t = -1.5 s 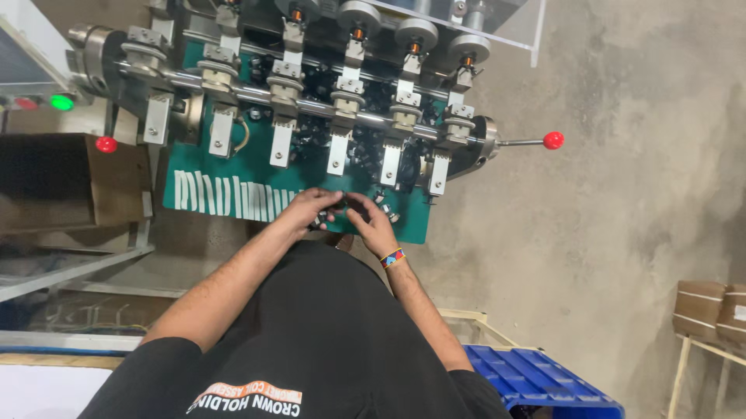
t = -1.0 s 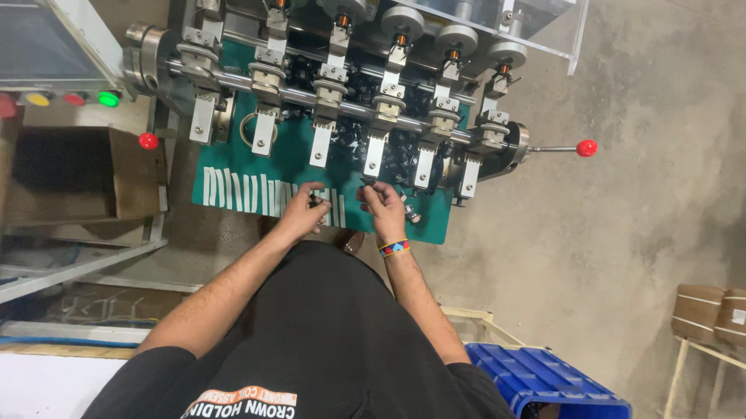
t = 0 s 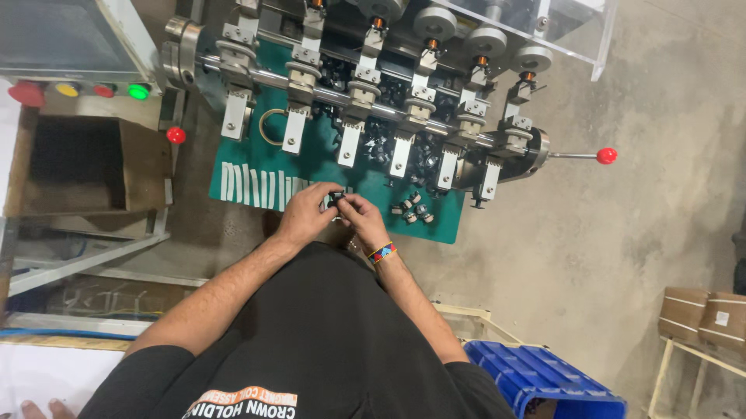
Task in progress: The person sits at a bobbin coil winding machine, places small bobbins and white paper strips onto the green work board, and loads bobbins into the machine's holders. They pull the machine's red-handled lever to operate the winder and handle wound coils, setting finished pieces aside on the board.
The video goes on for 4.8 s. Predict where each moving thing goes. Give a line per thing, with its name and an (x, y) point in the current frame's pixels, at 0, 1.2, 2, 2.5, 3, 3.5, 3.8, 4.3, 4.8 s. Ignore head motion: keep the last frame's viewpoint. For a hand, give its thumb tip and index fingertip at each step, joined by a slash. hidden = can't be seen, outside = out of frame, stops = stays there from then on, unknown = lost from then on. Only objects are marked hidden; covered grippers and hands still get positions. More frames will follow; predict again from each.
black plastic bobbin: (336, 198) (337, 164) stops
black plastic bobbin: hidden hidden (286, 185) (290, 157) (292, 155) stops
black plastic bobbin: hidden hidden hidden (254, 183) (258, 183) (255, 174) (238, 162) (230, 139) (230, 141)
left hand: (335, 208)/(339, 187) (275, 178)/(280, 188) (278, 170)/(284, 183) (257, 177)/(263, 169) (250, 180)/(260, 175) (247, 168)/(258, 160) (220, 160)/(235, 151) (209, 167)/(219, 173) (213, 181)/(221, 185)
right hand: (339, 199)/(335, 198) (343, 164)/(345, 165) (292, 185)/(293, 174) (288, 159)/(287, 155) (295, 154)/(290, 154) (252, 177)/(252, 164) (226, 170)/(228, 158) (223, 132)/(226, 134) (300, 167)/(296, 163)

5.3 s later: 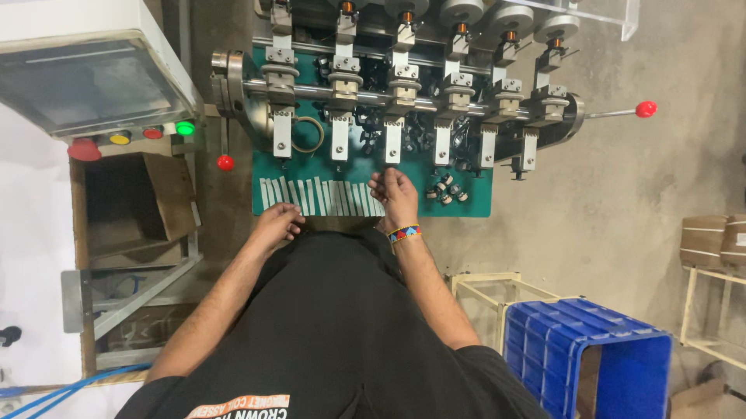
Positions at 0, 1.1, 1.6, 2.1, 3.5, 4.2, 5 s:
bunch of taped wound coils: (446, 190) (465, 186) (472, 180) (483, 180) (303, 261) outside outside
left hand: (302, 204)/(304, 206) (341, 232)/(329, 233) (360, 261)/(349, 266) (367, 259)/(359, 260) (288, 329)/(287, 333) (277, 382)/(277, 379) (306, 268)/(299, 270)
right hand: (391, 166)/(382, 168) (437, 189)/(452, 163) (457, 192)/(460, 169) (466, 191)/(472, 171) (300, 271)/(293, 255) outside (404, 244)/(406, 234)

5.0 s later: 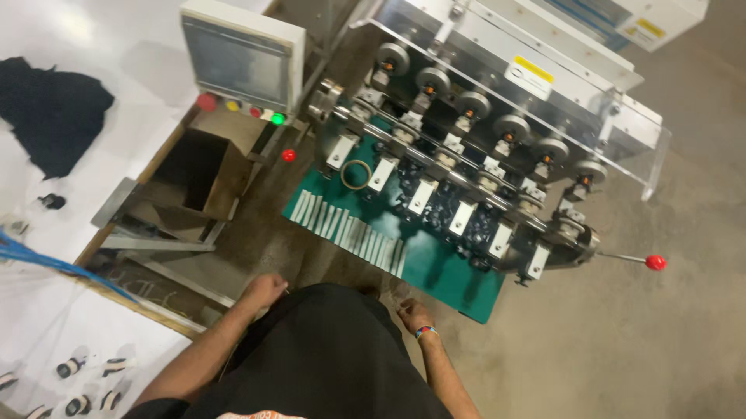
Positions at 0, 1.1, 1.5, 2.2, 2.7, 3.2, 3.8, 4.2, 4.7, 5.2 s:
roll of masking tape: (356, 175) (342, 189) (362, 226) (386, 286) (404, 331) (407, 319) (391, 318) (397, 323) (391, 312) (388, 321)
white tape strip: hidden hidden hidden hidden (424, 311) (436, 297) (437, 286) stops
white tape strip: hidden hidden hidden hidden hidden hidden hidden (418, 312) (428, 286) (429, 282)
left hand: (298, 277)/(291, 277) (364, 192)/(362, 182) (369, 223)/(373, 220) (391, 285)/(400, 267) (432, 302)/(429, 291) (444, 282)/(447, 275) (439, 279)/(449, 264) (415, 314)/(413, 301) (433, 282)/(435, 269) (412, 295)/(411, 285)
right hand: (392, 304)/(398, 298) (424, 355)/(424, 349) (413, 276)/(417, 264) (384, 282)/(394, 281) (423, 318)/(416, 325) (441, 302)/(426, 307) (412, 303)/(405, 316) (420, 311)/(413, 311) (419, 293)/(404, 304) (418, 306)/(407, 308)

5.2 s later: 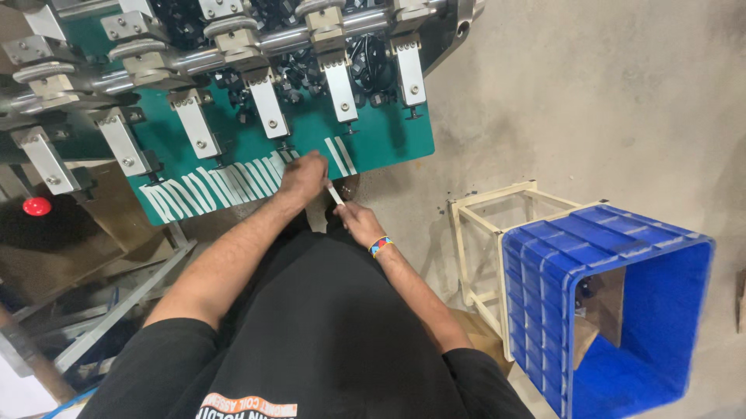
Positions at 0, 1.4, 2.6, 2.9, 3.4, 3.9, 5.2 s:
roll of masking tape: (343, 209) (334, 193) (332, 207) (328, 194) (351, 207) (367, 191) (395, 218)
white tape strip: (333, 193) (328, 161) (328, 161) (328, 161) (328, 161) hidden hidden
white tape strip: hidden hidden (320, 184) (313, 170) (308, 161) hidden hidden
white tape strip: hidden hidden hidden hidden (344, 197) (358, 165) (353, 151)
left hand: (332, 182)/(323, 174) (317, 171)/(303, 142) (308, 147)/(306, 150) (308, 154)/(301, 146) (349, 211)/(341, 192) (357, 133)/(354, 129) (334, 160)/(336, 140)
right hand: (335, 200)/(331, 205) (321, 174)/(319, 193) (325, 192)/(319, 206) (319, 173)/(317, 190) (337, 215)/(344, 206) (363, 172)/(354, 184) (385, 208)/(383, 220)

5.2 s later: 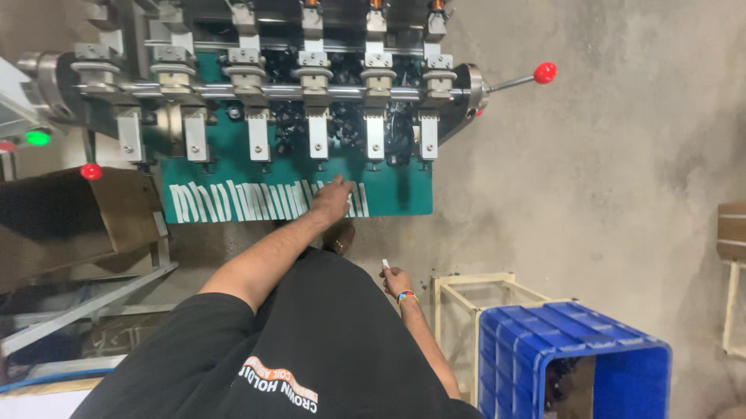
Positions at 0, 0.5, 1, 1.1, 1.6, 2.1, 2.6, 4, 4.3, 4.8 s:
roll of masking tape: (387, 269) (394, 267) (390, 270) (392, 270) (389, 271) (387, 270) (387, 272) (362, 216) stops
left hand: (345, 204)/(351, 189) (350, 192)/(358, 173) (346, 193)/(356, 175) (346, 198)/(351, 183) (348, 195)/(351, 189) (355, 189)/(353, 186) (358, 190)/(350, 191) (345, 189)/(346, 185) (344, 184)/(350, 182) (314, 214)/(316, 207)
right hand: (380, 256)/(375, 268) (384, 258)/(381, 271) (377, 260)/(377, 271) (379, 260)/(378, 272) (377, 262)/(376, 273) (375, 261)/(375, 271) (376, 263)/(376, 275) (341, 234)/(342, 212) stops

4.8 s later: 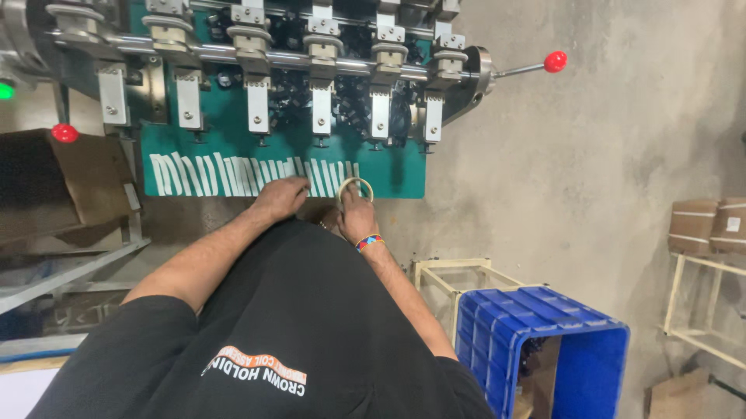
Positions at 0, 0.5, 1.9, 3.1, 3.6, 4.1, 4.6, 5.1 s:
roll of masking tape: (356, 193) (256, 140) (183, 97) stops
left hand: (307, 191)/(309, 185) (245, 227)/(239, 230) (237, 241)/(234, 223) unknown
right hand: (337, 212)/(341, 190) (261, 171)/(247, 155) (353, 275)/(352, 265) (334, 219)/(346, 210) (327, 218)/(337, 209) (325, 219)/(332, 213) (340, 206)/(343, 200) (343, 204)/(342, 197)

